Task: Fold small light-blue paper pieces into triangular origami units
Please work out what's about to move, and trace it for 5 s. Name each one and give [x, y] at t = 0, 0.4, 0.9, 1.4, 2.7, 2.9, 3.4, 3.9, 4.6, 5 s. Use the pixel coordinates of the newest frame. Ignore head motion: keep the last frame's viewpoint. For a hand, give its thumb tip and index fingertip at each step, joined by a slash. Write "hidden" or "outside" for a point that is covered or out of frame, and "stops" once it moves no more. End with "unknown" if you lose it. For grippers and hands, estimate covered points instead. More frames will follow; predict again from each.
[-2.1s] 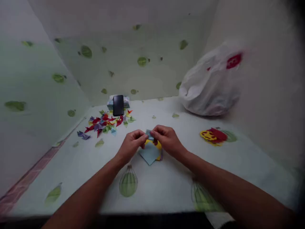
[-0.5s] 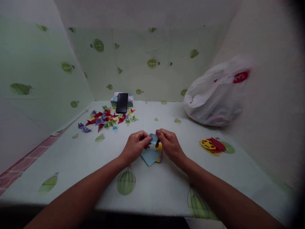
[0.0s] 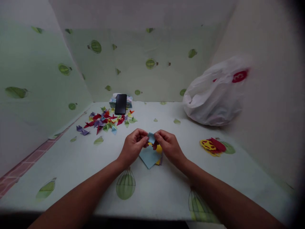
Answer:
left hand: [150, 137]/[148, 136] [150, 137]/[146, 134] [150, 136]/[148, 137] [151, 136]/[149, 138] [153, 139]/[150, 142] [152, 138]/[150, 140] stops
right hand: [152, 133]/[154, 142] [152, 136]/[153, 133] [154, 134]/[153, 134] [152, 137]/[152, 136] [154, 138]/[153, 139] [154, 137]/[153, 138] [155, 138]/[150, 139] [155, 139]/[148, 139] [153, 138]/[154, 137] [152, 140]/[155, 139]

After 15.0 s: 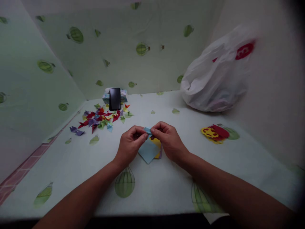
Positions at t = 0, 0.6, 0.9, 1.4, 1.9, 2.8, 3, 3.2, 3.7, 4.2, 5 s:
left hand: [148, 134]/[146, 134] [145, 133]/[142, 134] [147, 133]/[142, 135] [147, 133]/[143, 136] [147, 134]/[142, 137] [147, 133]/[139, 131] [146, 132]/[140, 127] [147, 133]/[142, 127] [145, 131]/[140, 126] [146, 131]/[140, 126] [150, 132]/[144, 138]
right hand: [150, 129]/[153, 132] [146, 131]/[150, 133] [146, 132]/[150, 134] [147, 131]/[151, 134] [147, 133]/[151, 135] [148, 132]/[152, 134] [148, 132]/[152, 134] [149, 131]/[153, 133] [150, 127]/[151, 130] [146, 133]/[151, 138] [147, 132]/[149, 138]

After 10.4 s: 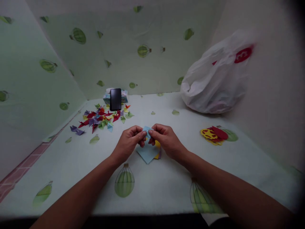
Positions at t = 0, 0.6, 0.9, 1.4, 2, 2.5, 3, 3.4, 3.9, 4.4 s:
left hand: [148, 132]/[147, 136] [148, 133]/[144, 134] [148, 133]/[143, 131] [146, 131]/[144, 134] [146, 132]/[143, 134] [147, 132]/[140, 127] [147, 133]/[143, 126] [145, 133]/[140, 126] [144, 132]/[138, 126] [143, 130]/[141, 127]
right hand: [147, 130]/[151, 137] [147, 131]/[151, 137] [147, 131]/[151, 138] [146, 134]/[152, 140] [145, 134]/[151, 140] [147, 131]/[149, 140] [147, 133]/[151, 141] [143, 136]/[148, 146] [143, 138]/[149, 143] [143, 139]/[151, 143]

